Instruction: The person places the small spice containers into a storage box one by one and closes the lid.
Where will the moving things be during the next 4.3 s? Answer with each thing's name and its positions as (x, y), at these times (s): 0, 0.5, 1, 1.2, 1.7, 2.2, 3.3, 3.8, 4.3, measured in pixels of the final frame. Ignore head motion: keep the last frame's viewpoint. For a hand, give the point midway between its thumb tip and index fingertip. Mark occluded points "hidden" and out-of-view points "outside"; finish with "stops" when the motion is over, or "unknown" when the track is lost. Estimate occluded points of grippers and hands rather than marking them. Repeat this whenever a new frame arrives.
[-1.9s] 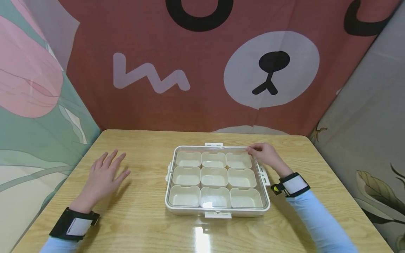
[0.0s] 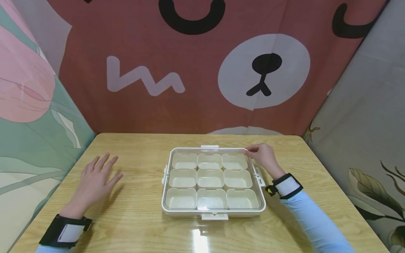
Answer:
left hand: (120, 166) (119, 166) (119, 166) (119, 166) (121, 167) (122, 167) (126, 166) (142, 161) (151, 158)

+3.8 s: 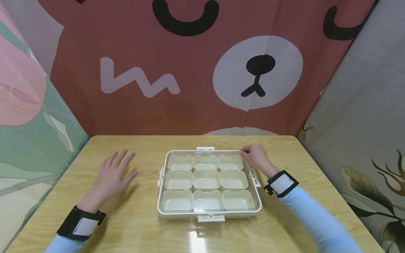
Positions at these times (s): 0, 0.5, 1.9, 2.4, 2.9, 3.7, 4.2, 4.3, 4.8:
left hand: (137, 163) (146, 159) (163, 170) (161, 171) (161, 171) (165, 171) stops
right hand: (241, 151) (243, 152) (253, 171) (254, 172) (255, 171) (251, 173) stops

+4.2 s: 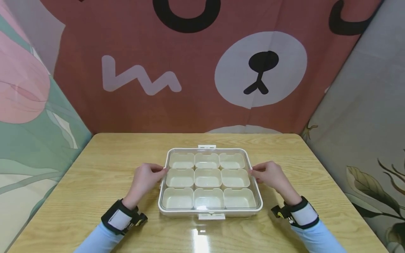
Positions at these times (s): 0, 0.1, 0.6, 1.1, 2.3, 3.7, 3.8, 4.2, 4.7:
left hand: (168, 170) (167, 170) (168, 170) (168, 170) (220, 217) (220, 215) stops
right hand: (253, 172) (252, 171) (252, 171) (252, 171) (211, 152) stops

